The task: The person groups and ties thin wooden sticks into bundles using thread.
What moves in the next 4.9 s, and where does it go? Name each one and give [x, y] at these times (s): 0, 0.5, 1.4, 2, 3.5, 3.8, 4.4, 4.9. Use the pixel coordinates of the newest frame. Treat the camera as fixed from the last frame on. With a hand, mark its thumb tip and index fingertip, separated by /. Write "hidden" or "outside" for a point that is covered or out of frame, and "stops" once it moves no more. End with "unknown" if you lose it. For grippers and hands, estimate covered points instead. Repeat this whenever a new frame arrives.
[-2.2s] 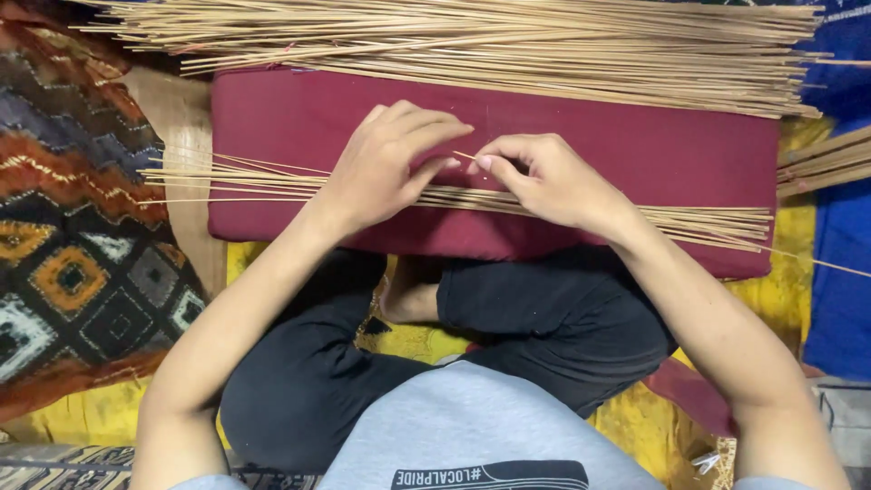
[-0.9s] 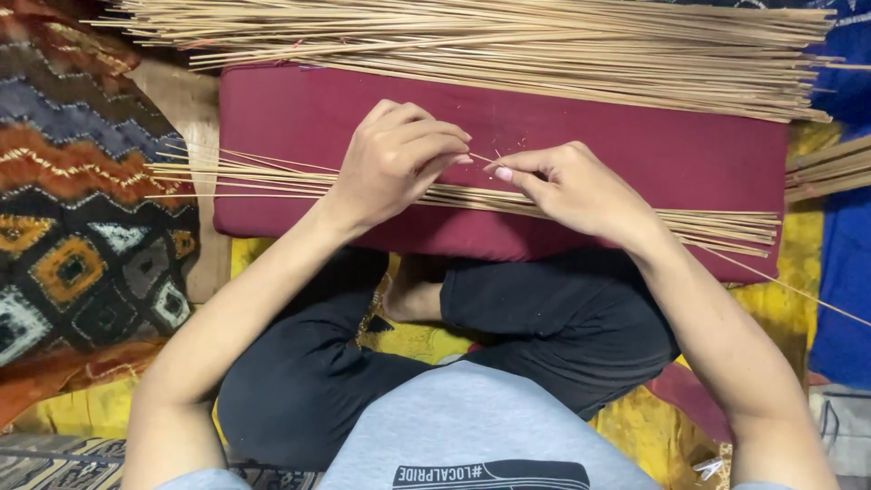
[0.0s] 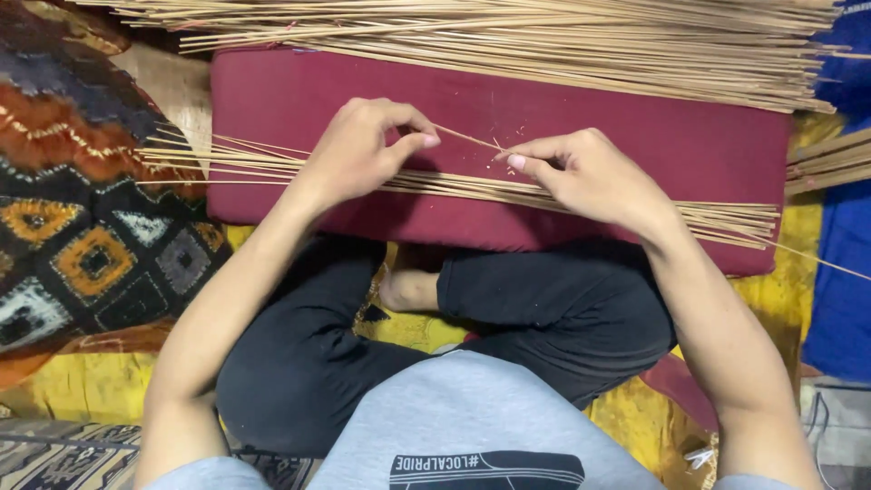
thin wooden stick: [680, 211] [679, 211] [659, 189] [621, 159] [569, 142] [565, 148] [522, 158] [430, 158]
left hand: [425, 140]/[431, 138] [435, 137]/[439, 140] [457, 157]/[454, 163] [439, 133]/[451, 134] [466, 143]/[480, 142] [486, 160]/[498, 158] [487, 168]/[503, 169] [474, 151]/[489, 159]
right hand: [526, 169]/[506, 163] [523, 169]/[503, 173] [517, 175]/[497, 173] [552, 152]/[534, 152] [551, 151]/[543, 145] [532, 157]/[525, 155] [538, 169]/[518, 165] [543, 136]/[532, 132]

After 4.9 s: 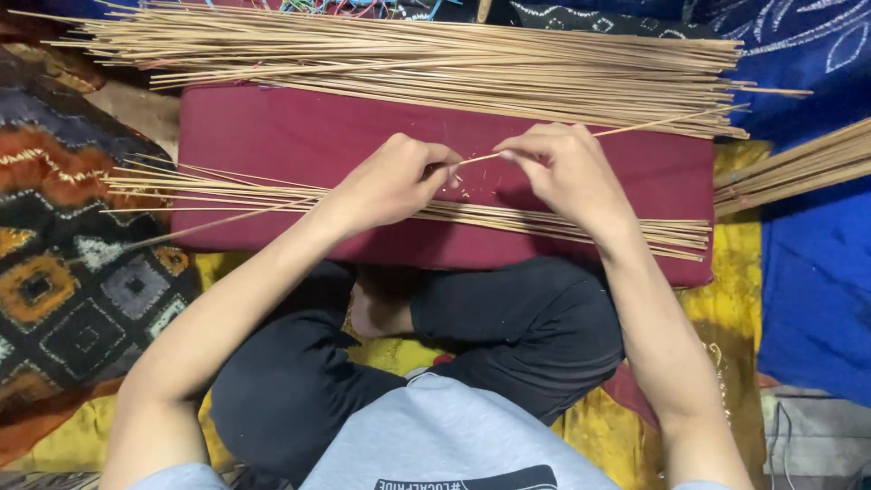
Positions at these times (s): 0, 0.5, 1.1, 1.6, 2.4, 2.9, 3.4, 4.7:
thin wooden stick: [401, 180] [339, 173] [324, 178] [309, 174] [282, 165] [281, 176] [284, 189] [282, 201]
left hand: [443, 172]/[458, 180] [444, 177]/[452, 186] [447, 171]/[450, 177] [456, 169]/[469, 168] [449, 157]/[457, 164] [458, 161]/[466, 169] [467, 176]/[473, 183] [462, 178]/[478, 171]
right hand: [507, 157]/[497, 154] [514, 171]/[499, 173] [522, 169]/[508, 173] [517, 170]/[502, 168] [547, 158]/[533, 158] [533, 163]/[519, 158] [530, 172]/[519, 164] [530, 170]/[522, 160]

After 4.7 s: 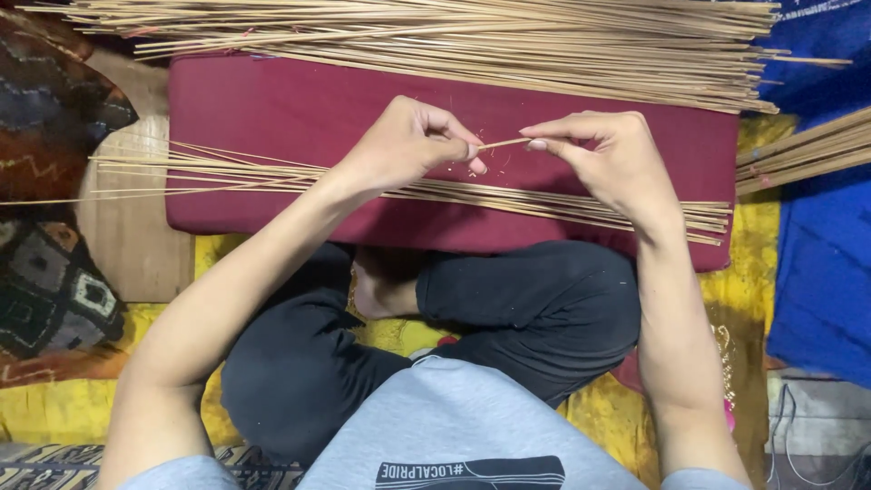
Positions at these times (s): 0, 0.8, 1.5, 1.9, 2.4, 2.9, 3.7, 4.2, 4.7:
thin wooden stick: [272, 181] [260, 179] [264, 171] [263, 162] [260, 161] [266, 173] [279, 152] [275, 158] [390, 145]
left hand: [466, 157]/[483, 150] [462, 160]/[483, 159] [474, 147]/[472, 159] [466, 147]/[473, 156] [467, 149]/[468, 157] [460, 153]/[468, 163] [476, 141]/[475, 154] [460, 149]/[498, 126] [465, 156]/[483, 138]
right hand: [538, 150]/[529, 138] [538, 150]/[531, 138] [540, 149]/[530, 127] [540, 150]/[528, 133] [537, 150]/[526, 133] [538, 151]/[525, 134] [518, 146]/[509, 138] [640, 61]/[637, 54] [513, 157]/[511, 139]

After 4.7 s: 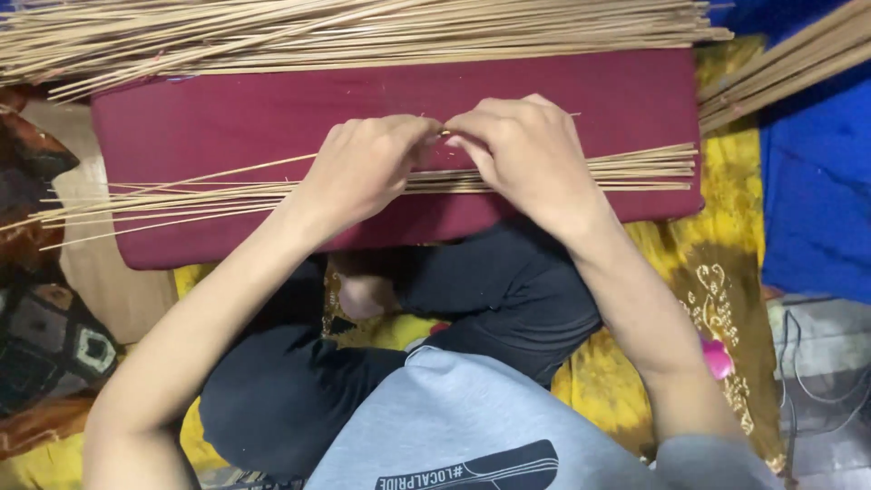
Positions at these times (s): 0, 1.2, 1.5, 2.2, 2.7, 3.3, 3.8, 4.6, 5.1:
thin wooden stick: [286, 161] [400, 180] [398, 172] [398, 172] [398, 172] [398, 172] [398, 172] hidden hidden
thin wooden stick: hidden hidden hidden [388, 98] [343, 103] [261, 155] [224, 165] [218, 181] [217, 185]
left hand: [412, 150]/[428, 129] [401, 181]/[409, 179] [412, 172]/[415, 161] [409, 101]/[405, 95] [425, 109]/[424, 88] [391, 134]/[416, 137] [388, 134]/[419, 138] [410, 151]/[409, 156] [407, 143]/[409, 150]
right hand: [461, 143]/[456, 126] [523, 181]/[518, 180] [503, 155]/[500, 156] [471, 100]/[475, 92] [469, 97]/[471, 96] [491, 121]/[474, 123] [499, 119]/[484, 117] [484, 125]/[471, 125] [483, 118]/[473, 118]

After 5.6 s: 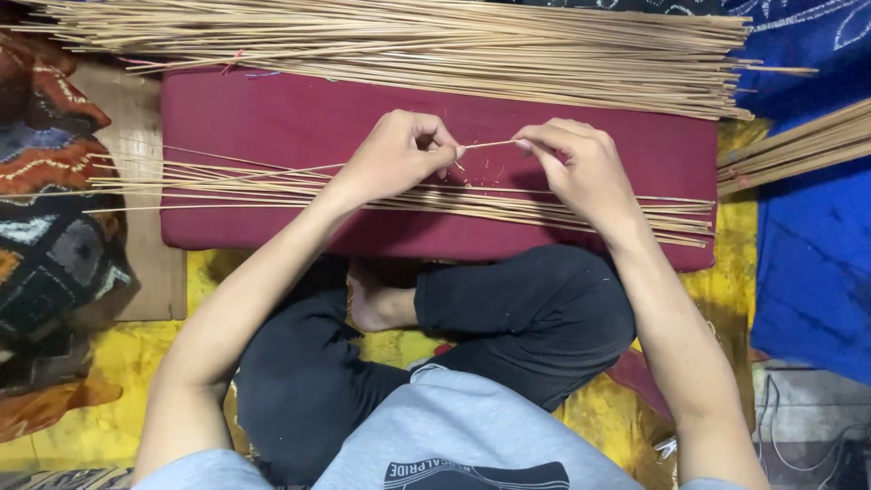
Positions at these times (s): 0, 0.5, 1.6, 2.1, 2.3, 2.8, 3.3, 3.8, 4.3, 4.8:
thin wooden stick: [272, 173] [270, 173] [264, 182] [267, 170] [265, 169] [262, 189] [262, 177] [261, 163] [239, 178] [221, 199]
right hand: [524, 142]/[515, 142] [519, 144]/[511, 144] [525, 140]/[516, 142] [518, 141]/[510, 144] [522, 142]/[514, 145] [525, 141]/[519, 140] [522, 149]/[515, 146] [521, 146]/[513, 146] [501, 162]/[494, 155] [497, 163]/[483, 161]

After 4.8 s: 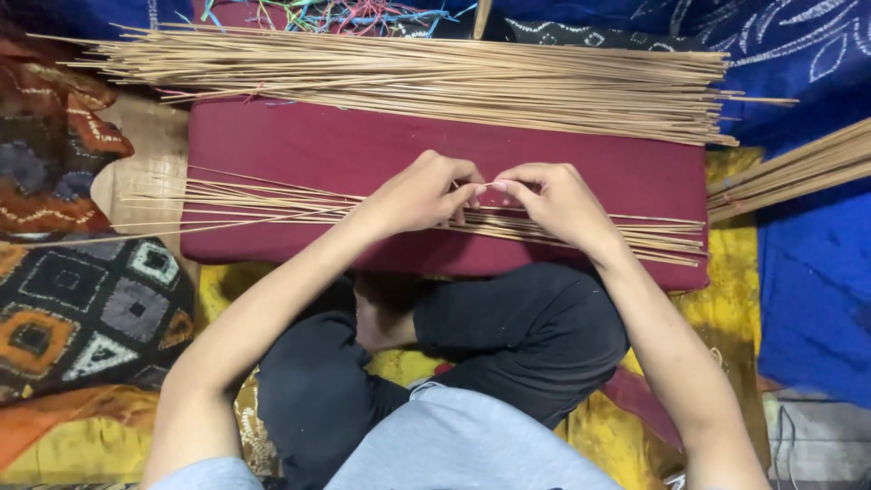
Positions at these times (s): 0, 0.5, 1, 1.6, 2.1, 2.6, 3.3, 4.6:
thin wooden stick: [252, 220] [256, 217] [251, 202] [255, 193] [270, 178] [290, 183] [306, 180] [324, 179]
left hand: [473, 188]/[475, 203] [464, 183]/[465, 195] [473, 187]/[470, 200] [463, 187]/[461, 200] [464, 185]/[461, 198] [480, 193]/[481, 199] [450, 185]/[450, 198] [472, 183]/[470, 194]
right hand: [506, 188]/[493, 187] [516, 170]/[510, 171] [498, 192]/[485, 191] [505, 191]/[491, 188] [510, 184]/[502, 197] [507, 184]/[507, 202] [513, 185]/[507, 196] [518, 193]/[500, 193]

